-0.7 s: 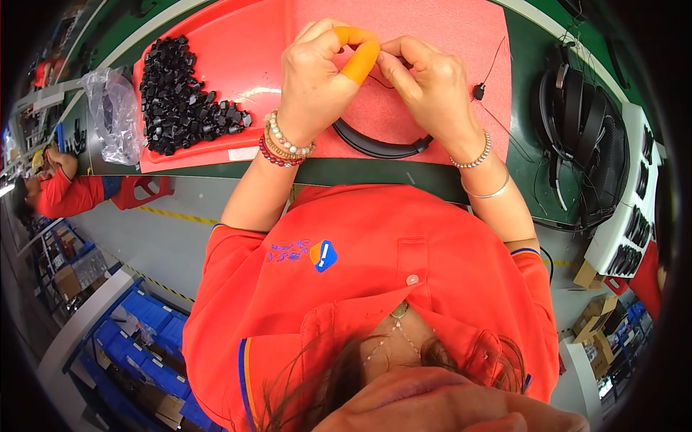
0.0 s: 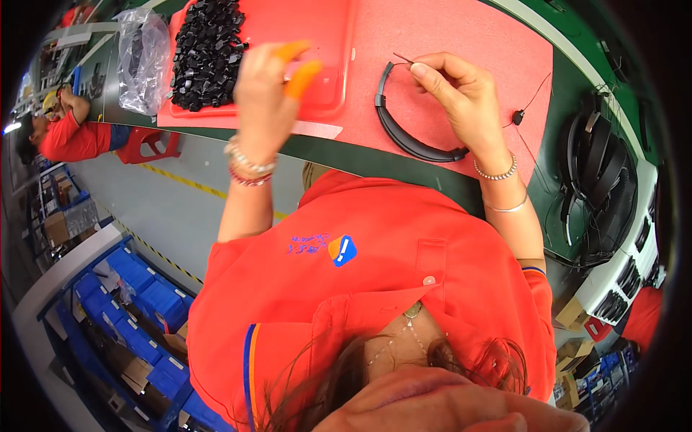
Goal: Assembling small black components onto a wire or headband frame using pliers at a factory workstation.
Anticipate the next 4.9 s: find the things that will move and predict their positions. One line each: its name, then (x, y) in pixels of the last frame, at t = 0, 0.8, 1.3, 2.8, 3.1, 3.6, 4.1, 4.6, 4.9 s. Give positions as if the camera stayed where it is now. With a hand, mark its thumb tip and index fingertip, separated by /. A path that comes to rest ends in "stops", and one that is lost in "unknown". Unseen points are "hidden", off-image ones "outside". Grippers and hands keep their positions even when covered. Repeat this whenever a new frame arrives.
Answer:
black headband with thin wires: (404, 141) (401, 139) (401, 140) (420, 162) (418, 149) (587, 14) hidden hidden hidden
black headband with thin wires: hidden hidden hidden (590, 27) (591, 38) outside (459, 58) (444, 140) (473, 158)
small black plastic cap: hidden (377, 49) (390, 62) hidden (452, 101) hidden hidden hidden hidden
left hand: (312, 67)/(309, 52) (361, 50)/(371, 33) (379, 58)/(385, 50) outside (580, 28)/(589, 23) outside (460, 82)/(474, 77) (435, 155)/(458, 142) (485, 77)/(505, 66)
right hand: (412, 70)/(409, 75) (408, 71)/(415, 71) (412, 75)/(419, 74) (432, 107)/(458, 78) (430, 155)/(430, 143) (590, 40)/(595, 30) (546, 45)/(523, 45) (552, 80)/(522, 79) (498, 95)/(487, 94)

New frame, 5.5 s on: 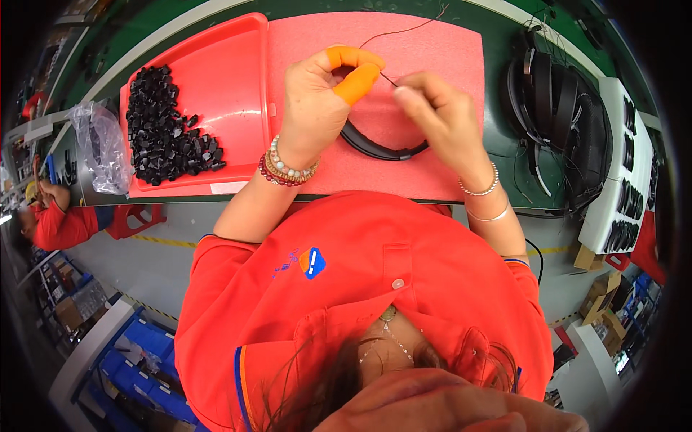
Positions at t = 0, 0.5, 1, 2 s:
black headband with thin wires: (374, 149) (353, 143) (353, 144) (361, 140)
small black plastic cap: hidden hidden (297, 66) (364, 88)
left hand: (374, 71)/(378, 63) (262, 85)/(250, 65) (283, 71)/(290, 55) (350, 84)/(353, 80)
right hand: (396, 92)/(400, 84) (376, 89)/(375, 86) (365, 89)/(374, 86) (355, 96)/(368, 83)

